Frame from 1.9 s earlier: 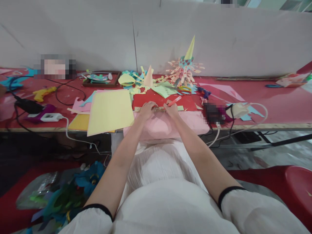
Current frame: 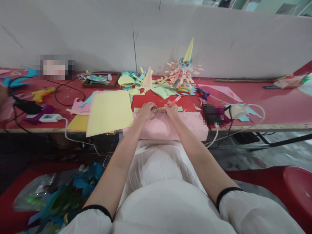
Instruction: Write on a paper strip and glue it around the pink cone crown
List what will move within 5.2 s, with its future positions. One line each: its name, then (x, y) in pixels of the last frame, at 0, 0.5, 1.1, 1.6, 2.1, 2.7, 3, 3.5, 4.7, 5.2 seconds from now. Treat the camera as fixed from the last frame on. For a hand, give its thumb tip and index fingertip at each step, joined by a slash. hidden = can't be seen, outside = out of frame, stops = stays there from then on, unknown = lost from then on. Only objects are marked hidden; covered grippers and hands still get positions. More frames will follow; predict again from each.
pink pen: (175, 101) (177, 101) (176, 102) (175, 101) (175, 100) (175, 101) (176, 102) (170, 109) (173, 112) (173, 113)
pale green paper strip with red writing: (159, 110) (159, 110) (159, 110) (159, 110) (159, 110) (158, 110) (159, 109) (158, 108) (154, 105) (154, 105)
left hand: (153, 109)/(157, 108) (153, 109)/(157, 108) (153, 109)/(157, 108) (153, 109)/(157, 108) (153, 109)/(157, 108) (153, 109)/(157, 108) (153, 108)/(157, 108) (151, 108)/(156, 106) (122, 84)/(120, 82) (120, 85)/(119, 85)
right hand: (166, 105)/(170, 107) (168, 104)/(171, 106) (167, 104)/(170, 107) (166, 105)/(170, 107) (167, 104)/(170, 107) (167, 104)/(171, 107) (167, 103)/(170, 106) (163, 103)/(161, 104) (166, 106)/(164, 104) (167, 108)/(164, 104)

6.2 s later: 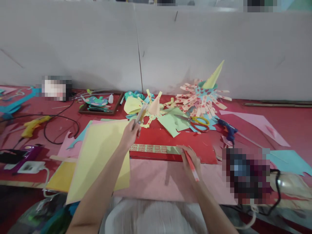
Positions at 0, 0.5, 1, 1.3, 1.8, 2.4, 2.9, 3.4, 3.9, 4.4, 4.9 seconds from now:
pink pen: (192, 166) (188, 160) (184, 146) hidden hidden hidden hidden hidden hidden hidden hidden
clear ruler: (155, 157) (155, 157) (155, 157) (155, 157) (155, 157) (155, 157) (155, 157) (168, 158) (171, 160) (170, 163) (166, 163)
yellow utility knife: (140, 117) (162, 147) (155, 138) (157, 138) (166, 155) (156, 140) (159, 150) (160, 142) (163, 145) (165, 149) (166, 152)
slim gray blade case: (142, 111) (167, 147) (158, 142) (161, 144) (176, 170) (197, 205) (202, 209) (199, 185) (205, 193) (194, 198) (192, 196)
left hand: (139, 123)/(138, 126) (158, 150)/(158, 150) (152, 143)/(153, 145) (154, 144)/(153, 147) (168, 158)/(166, 158) (158, 147)/(158, 146) (157, 153)/(155, 156) (163, 149)/(161, 153) (164, 151)/(163, 154) (166, 154)/(165, 157) (168, 159)/(168, 157)
right hand: (183, 151)/(179, 147) (181, 154)/(181, 144) (188, 150)/(190, 139) (179, 153)/(174, 142) (176, 152)/(174, 144) (196, 149)/(189, 155) (195, 143)/(193, 155) (181, 149)/(187, 155) (186, 148)/(192, 156) (183, 157)/(178, 157) (177, 159)/(177, 162)

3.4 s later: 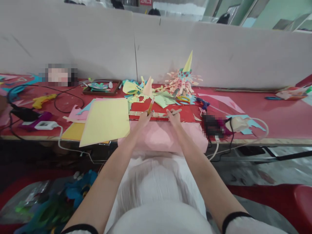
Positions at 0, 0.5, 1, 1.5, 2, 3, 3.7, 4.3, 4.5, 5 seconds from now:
yellow utility knife: (151, 107) (153, 109) (155, 112) (156, 115) (126, 103) (164, 115) (171, 117) (168, 112) (170, 114) (191, 105)
slim gray blade case: (174, 112) (177, 113) (170, 115) (169, 115) (120, 93) (68, 101) stops
left hand: (153, 113)/(152, 117) (154, 114)/(153, 117) (156, 116)/(155, 119) (157, 119)/(157, 120) (137, 104)/(142, 102) (157, 118)/(157, 118) (157, 116)/(157, 110) (157, 117)/(157, 117) (158, 119)/(159, 118) (147, 112)/(146, 114)
right hand: (166, 110)/(171, 116) (170, 109)/(174, 115) (166, 110)/(164, 115) (162, 111)/(164, 118) (171, 107)/(166, 111) (161, 112)/(161, 117) (168, 108)/(169, 117) (161, 115)/(160, 116) (162, 113)/(157, 116) (184, 101)/(182, 106)

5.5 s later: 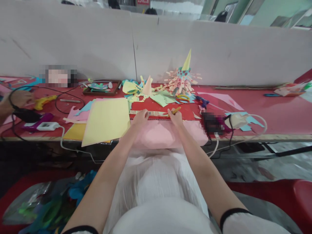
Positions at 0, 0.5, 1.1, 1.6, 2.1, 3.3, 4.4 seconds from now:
yellow utility knife: (175, 112) (178, 111) (173, 112) (170, 113) (169, 113) (63, 103) (63, 103)
left hand: (148, 114)/(148, 116) (148, 113)/(148, 116) (157, 116)/(157, 119) (156, 117)/(158, 118) (158, 120)/(159, 119) (143, 113)/(143, 111) (142, 115)/(144, 113)
right hand: (169, 109)/(173, 115) (175, 109)/(175, 113) (171, 105)/(167, 112) (165, 108)/(164, 115) (161, 110)/(164, 115) (165, 115)/(163, 113) unknown

